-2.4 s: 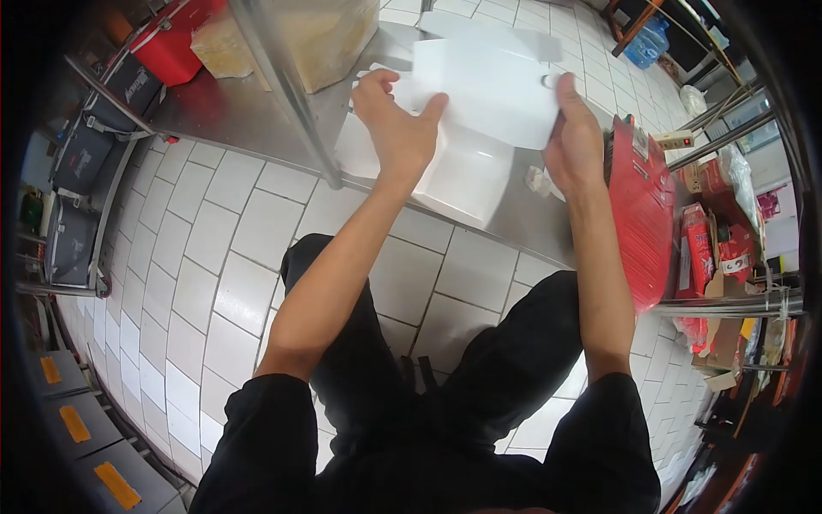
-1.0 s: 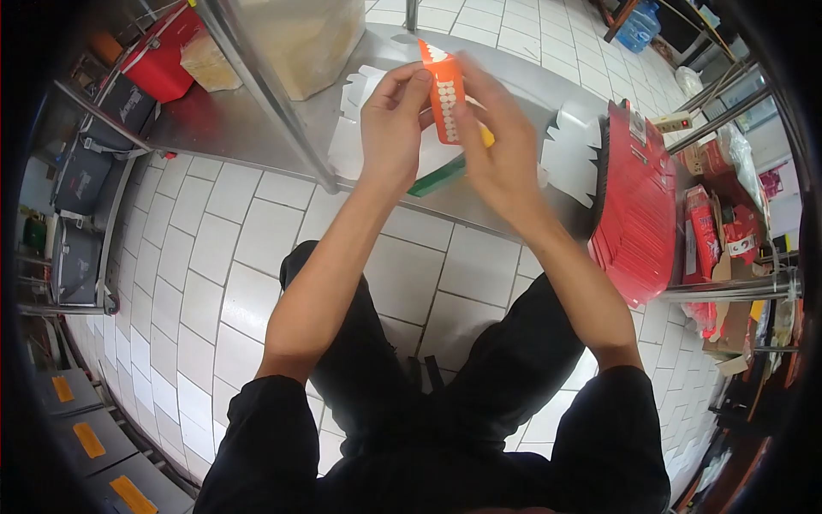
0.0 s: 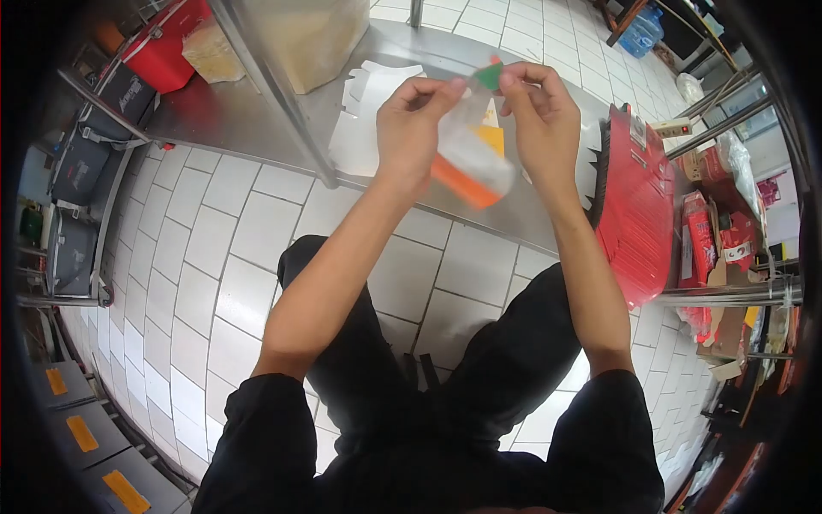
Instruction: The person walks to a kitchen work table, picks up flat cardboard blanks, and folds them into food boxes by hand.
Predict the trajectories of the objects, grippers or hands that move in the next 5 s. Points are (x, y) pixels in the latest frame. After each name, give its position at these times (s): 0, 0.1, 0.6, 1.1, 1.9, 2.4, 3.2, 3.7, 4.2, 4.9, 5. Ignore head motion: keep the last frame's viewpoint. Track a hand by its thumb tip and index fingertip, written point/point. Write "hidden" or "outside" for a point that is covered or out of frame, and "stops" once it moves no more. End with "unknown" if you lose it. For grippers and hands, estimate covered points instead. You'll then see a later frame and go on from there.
yellow, green and orange cardboard food box: (473, 141) (480, 133) (484, 143) (475, 132) (444, 141) (451, 141) (459, 126) (474, 136) (487, 123) (478, 126) (478, 126)
yellow, green and orange cardboard food box: (365, 122) (365, 122) (365, 122) (365, 122) (365, 122) (365, 122) (365, 122) (365, 122) (365, 122) (350, 115) (348, 116)
left hand: (461, 84)/(454, 96) (455, 78)/(450, 92) (460, 83)/(452, 95) (470, 92)/(468, 80) (393, 55)/(377, 31) (473, 141)/(484, 55) (445, 89)/(422, 63) (430, 178)/(411, 153) (434, 213)/(412, 197) (431, 219)/(402, 213) (426, 216)/(399, 209)
right hand: (502, 78)/(504, 74) (502, 78)/(502, 76) (480, 92)/(474, 87) (496, 88)/(470, 79) (459, 125)/(462, 107) (468, 117)/(457, 109) (489, 88)/(453, 93) (455, 154)/(483, 124) (441, 131)/(449, 100) (386, 154)/(381, 152) (385, 152)/(380, 149)

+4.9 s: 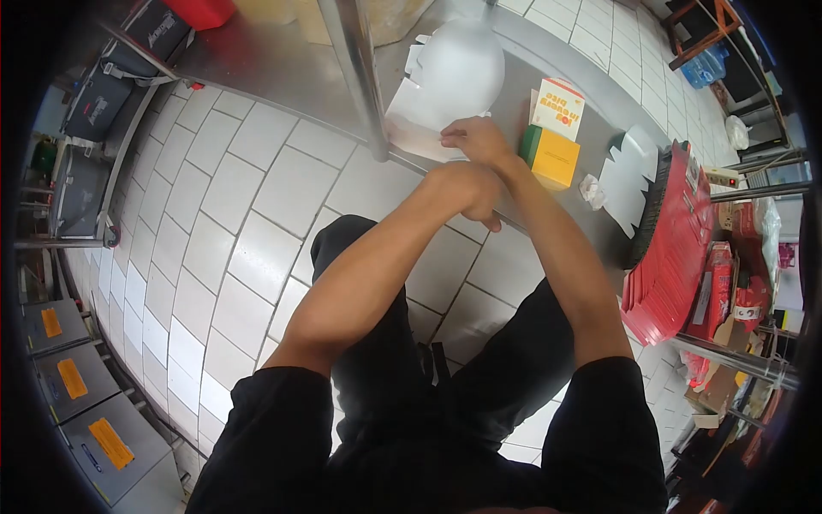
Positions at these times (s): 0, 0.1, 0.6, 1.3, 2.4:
yellow, green and orange cardboard food box: (444, 100) (442, 101) (492, 74) (717, 279) (785, 356)
left hand: (497, 229)/(465, 213) (492, 224)/(462, 209) (492, 153)/(475, 112) (562, 106)/(561, 81) (612, 123)/(594, 96)
right hand: (451, 139)/(444, 134) (450, 136)/(444, 131) (487, 85)/(493, 80) (616, 106)/(624, 95) (636, 136)/(629, 123)

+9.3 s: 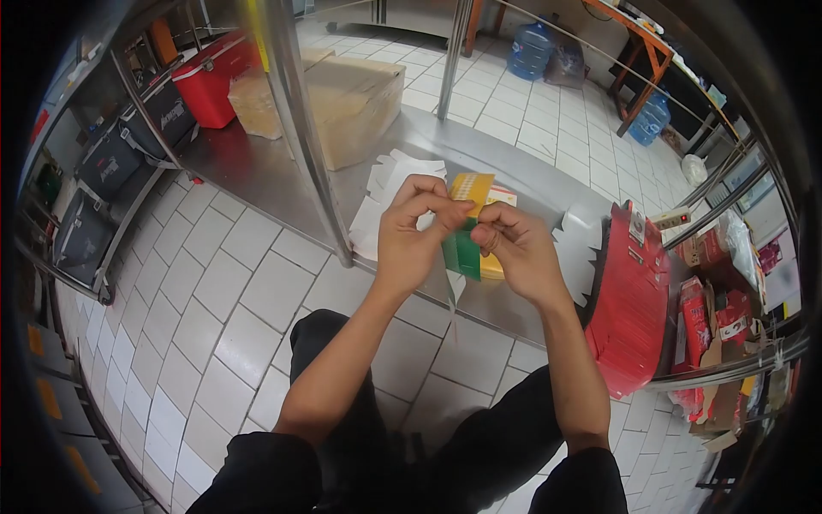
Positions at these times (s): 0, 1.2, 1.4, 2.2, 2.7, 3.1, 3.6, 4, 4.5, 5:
yellow, green and orange cardboard food box: (462, 231) (420, 201) (415, 218) (420, 179) (496, 196) (539, 206) (524, 219) (524, 223) (520, 226) (519, 227)
left hand: (469, 220)/(463, 204) (448, 196)/(461, 181) (466, 212)/(471, 192) (428, 185)/(436, 176) (435, 190)/(420, 168) (485, 251)/(508, 204) (455, 204)/(454, 209) (454, 205)/(463, 210) (464, 206)/(470, 209) (466, 210)/(471, 213)
right hand: (471, 229)/(465, 228) (494, 220)/(503, 204) (506, 207)/(506, 207) (469, 235)/(475, 189) (541, 188)/(525, 176) (537, 192)/(529, 185) (493, 211)/(482, 207) (491, 219)/(493, 209) (497, 215)/(485, 204) (499, 211)/(488, 201)

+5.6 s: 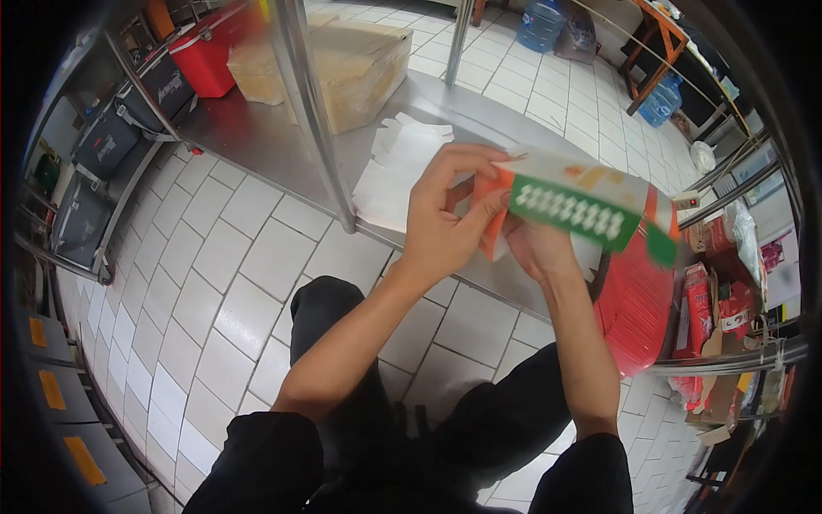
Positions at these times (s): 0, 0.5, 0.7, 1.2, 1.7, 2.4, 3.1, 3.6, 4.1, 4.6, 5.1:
yellow, green and orange cardboard food box: (552, 206) (500, 172) (496, 175) (483, 206) (465, 228) (472, 217) (473, 214) (486, 210) (512, 228) (497, 221) (490, 220)
left hand: (511, 196)/(510, 183) (473, 154)/(465, 161) (475, 160)/(469, 161) (452, 148)/(439, 143) (480, 168)/(481, 164) (481, 180)/(474, 173) (481, 178)/(478, 167) (470, 158)/(481, 156) (483, 163)/(477, 165) (453, 153)/(463, 162) (475, 167)/(472, 168)
right hand: (514, 185)/(507, 168) (546, 160)/(568, 142) (576, 151)/(575, 142) (521, 180)/(521, 174) (506, 178)/(507, 178) (498, 183)/(496, 171) (500, 180)/(497, 176) (500, 175)/(497, 162) (581, 153)/(570, 176) (555, 150)/(546, 174) (552, 158)/(558, 150)

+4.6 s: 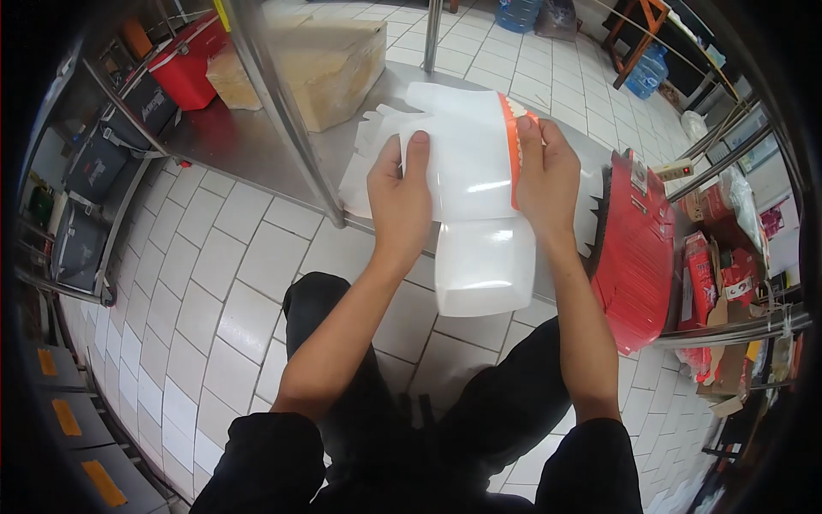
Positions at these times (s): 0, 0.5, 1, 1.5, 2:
yellow, green and orange cardboard food box: (475, 199) (467, 198) (473, 197) (482, 201) (472, 162)
left hand: (422, 134)/(435, 143) (447, 146)/(445, 148) (451, 150)/(451, 152) (461, 155)/(462, 155) (477, 188)/(478, 147)
right hand: (528, 121)/(523, 148) (525, 128)/(531, 120) (482, 147)/(480, 143) (483, 147)/(479, 143) (489, 142)/(480, 134)

